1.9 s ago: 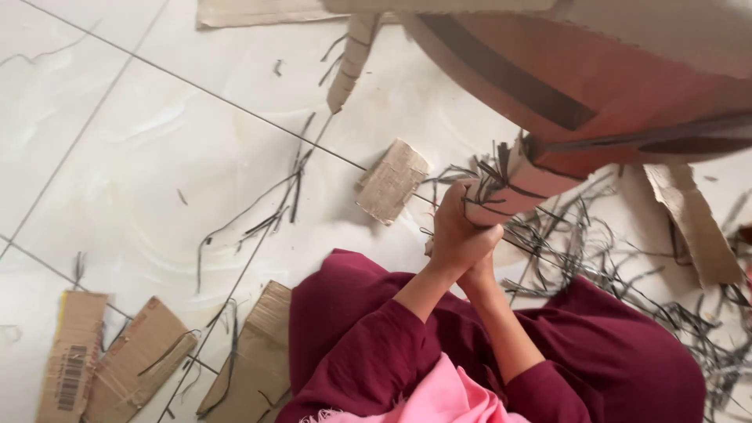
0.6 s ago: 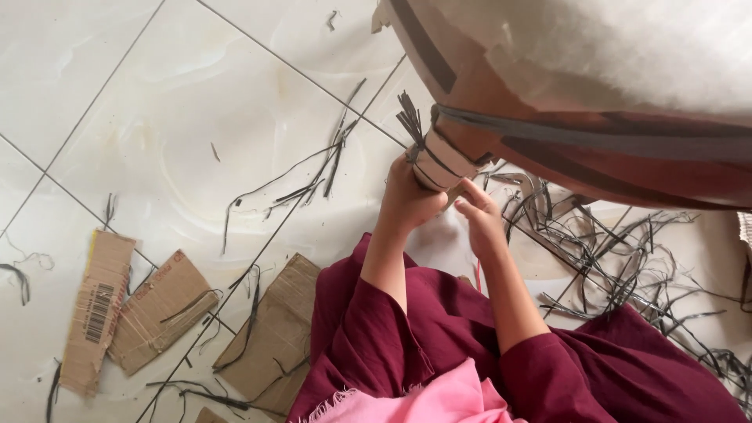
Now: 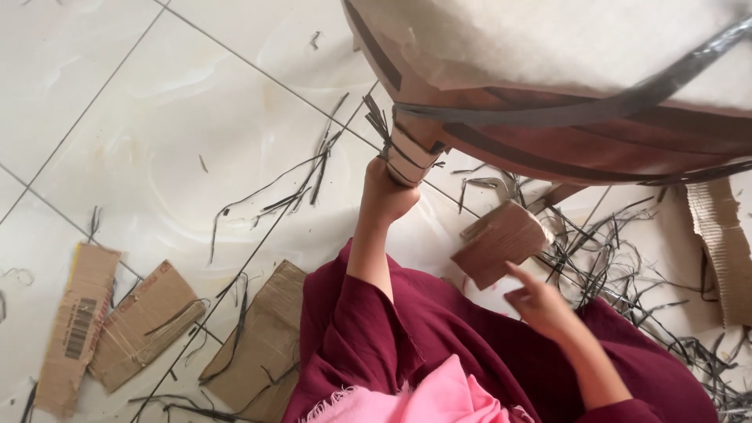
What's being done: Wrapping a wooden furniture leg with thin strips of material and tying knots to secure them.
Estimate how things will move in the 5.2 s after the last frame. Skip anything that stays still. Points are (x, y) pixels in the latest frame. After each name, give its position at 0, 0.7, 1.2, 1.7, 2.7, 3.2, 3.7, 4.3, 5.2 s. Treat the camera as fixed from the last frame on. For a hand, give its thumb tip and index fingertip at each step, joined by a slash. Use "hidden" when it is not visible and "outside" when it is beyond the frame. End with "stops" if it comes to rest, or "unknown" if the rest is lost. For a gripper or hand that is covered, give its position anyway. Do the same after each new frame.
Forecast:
wooden chair partly wrapped in cardboard: (541, 94) (529, 86) (463, 113) (487, 104) (519, 70) (498, 72) (472, 85) (504, 63) (507, 83)
rectangular corrugated cardboard piece: (501, 242) (501, 242) (501, 242) (501, 242) (501, 242) (501, 242) (501, 242) (501, 242) (439, 275)
left hand: (401, 187)/(406, 175) (405, 223)/(370, 191) (563, 281)/(569, 259) (560, 226)/(560, 206) (403, 153)/(428, 181) (370, 147)/(401, 168) (521, 217)/(503, 230) (517, 214)/(492, 219) (504, 229)/(497, 197)
right hand: (508, 299)/(503, 264) (509, 281)/(502, 264) (539, 244)/(556, 231) (529, 229)/(549, 220) (467, 240)/(498, 228) (448, 241)/(486, 226) (683, 164)/(659, 127) (701, 185)/(665, 174) (452, 280)/(472, 262)

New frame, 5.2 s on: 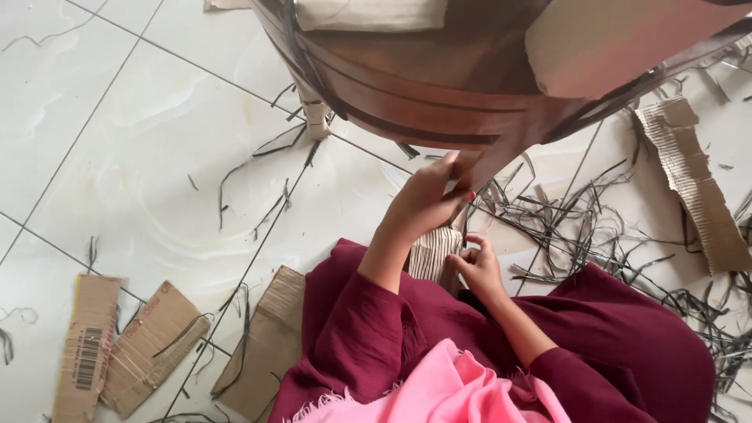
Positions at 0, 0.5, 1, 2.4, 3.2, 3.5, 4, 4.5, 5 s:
wooden chair partly wrapped in cardboard: (441, 59) (450, 58) (437, 44) stops
rectangular corrugated cardboard piece: (435, 255) (494, 249) (513, 216) (598, 336) (626, 293) (631, 302) (676, 301) (665, 287) (543, 256)
long torn corrugated cardboard strip: (693, 186) (693, 186) (693, 186) (693, 186) (693, 186) (709, 239) (732, 275) (519, 321) (518, 327)
left hand: (473, 198)/(463, 168) (488, 197)/(480, 154) (460, 241)/(458, 204) (571, 333)/(586, 331) (634, 343)/(628, 332) (630, 350)/(638, 345) (637, 340)/(652, 319) (479, 318)/(490, 316) (467, 324)/(486, 324)
right hand: (451, 258)/(468, 238) (542, 268)/(520, 228) (553, 220)/(539, 231) (608, 319)/(610, 298) (632, 305)/(670, 295) (666, 320)/(693, 303) (721, 341)/(736, 311) (611, 279)/(602, 262) (578, 254)/(552, 242)

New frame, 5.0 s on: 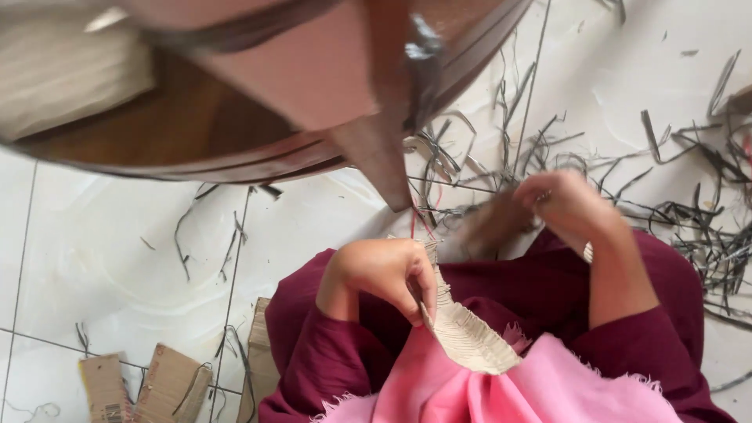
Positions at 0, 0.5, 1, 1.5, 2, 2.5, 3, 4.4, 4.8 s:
rectangular corrugated cardboard piece: (499, 223) (522, 135) (545, 137) stops
long torn corrugated cardboard strip: (461, 327) (495, 333) (499, 337) (503, 328) (503, 329) (497, 329) (429, 278) (404, 177) (399, 182)
black plastic tying strip: hidden hidden hidden hidden (517, 206) (545, 188) (546, 187) (490, 149) (436, 176)
left hand: (422, 328)/(440, 322) (450, 336)/(468, 332) (447, 338)/(463, 333) (452, 330)/(469, 321) (455, 330)/(470, 320) (446, 327)/(457, 322) (394, 278)/(393, 279) (365, 182)/(358, 165) (371, 175)/(348, 145)
right hand: (541, 205)/(514, 199) (556, 165)/(538, 153) (523, 209)/(521, 206) (526, 206)/(525, 205) (513, 218)/(517, 212) (567, 209)/(549, 170) (569, 215)/(554, 173) (523, 185)/(504, 159) (401, 170)/(416, 145)

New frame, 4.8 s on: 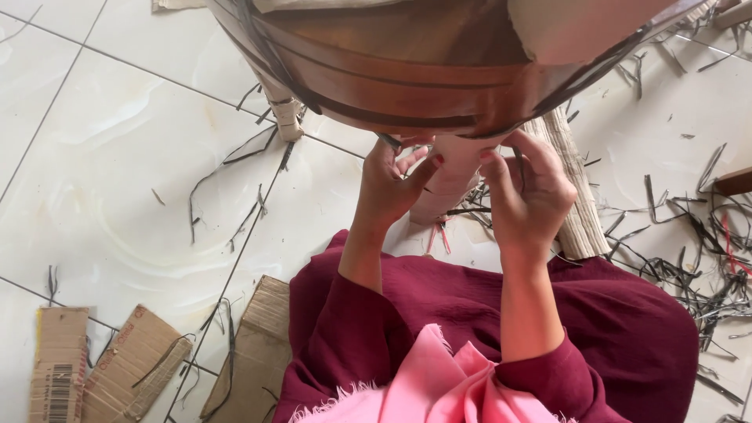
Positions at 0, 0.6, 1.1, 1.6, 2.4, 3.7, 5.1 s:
long torn corrugated cardboard strip: (450, 176) (448, 176) (443, 172) (463, 143) (471, 131) (472, 133) (435, 163)
black plastic tying strip: (518, 165) (452, 173) (399, 180) (468, 222) (541, 133) (511, 179) (517, 152)
left hand: (444, 158)/(426, 127) (463, 137)/(464, 104) (456, 158)/(451, 150) (479, 168)/(480, 159) (492, 147)/(490, 139) (484, 171)/(498, 159) (446, 155)/(457, 163)
right hand: (487, 154)/(504, 135) (489, 145)/(494, 138) (488, 137)/(521, 126) (496, 144)/(504, 141) (539, 144)/(538, 148) (532, 144)/(519, 139) (576, 152)/(544, 150)

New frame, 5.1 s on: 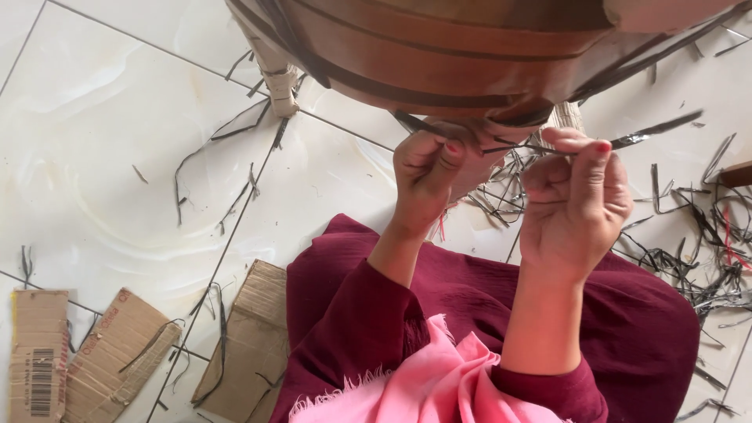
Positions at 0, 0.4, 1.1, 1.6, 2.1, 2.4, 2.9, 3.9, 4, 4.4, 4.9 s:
black plastic tying strip: (541, 148) (503, 143) (479, 137) (478, 160) (505, 172) (488, 167) (488, 123) (477, 119) (476, 119) (476, 125) (476, 131)
left hand: (462, 147)/(472, 156) (436, 128)/(433, 133) (481, 147)/(474, 135) (474, 130)/(479, 138) (478, 151)/(481, 139) (479, 159)/(481, 149) (476, 150)/(482, 136) (460, 138)/(460, 162) (464, 140)/(447, 172) (466, 140)/(427, 164) (472, 149)/(442, 136)
right hand: (605, 152)/(569, 148) (535, 161)/(521, 168) (535, 131)/(530, 136) (464, 188)/(440, 217) (519, 194)/(505, 209) (470, 193)/(459, 188) (481, 145)/(492, 151) (492, 141)/(483, 135) (491, 139)/(483, 133) (489, 147)/(483, 142) (497, 140)/(505, 128)

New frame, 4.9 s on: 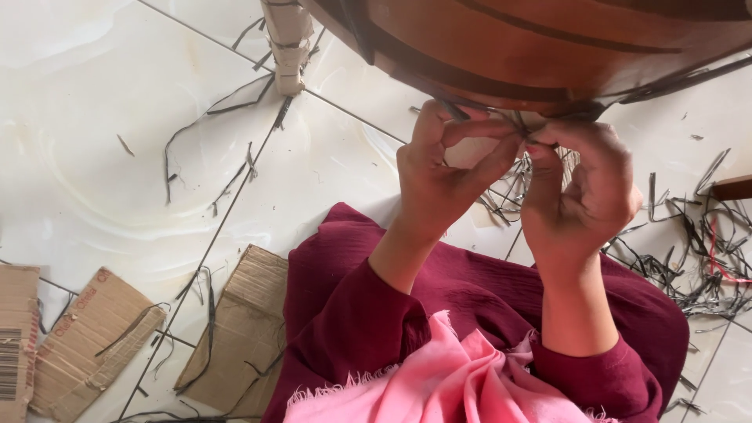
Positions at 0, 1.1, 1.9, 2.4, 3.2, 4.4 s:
black plastic tying strip: (522, 129) (532, 132) (552, 132) stops
thin black plastic tying strip: hidden hidden hidden hidden (508, 194) (545, 214)
left hand: (514, 148)/(483, 130) (516, 157)/(457, 139) (475, 155)/(455, 143) (491, 286)/(487, 259) (492, 276)/(483, 250) (542, 231)/(541, 228)
right hand: (539, 141)/(558, 131) (532, 158)/(573, 152) (588, 150)/(642, 124) (500, 247)/(497, 235) (503, 205)/(513, 187) (566, 201)/(562, 202)

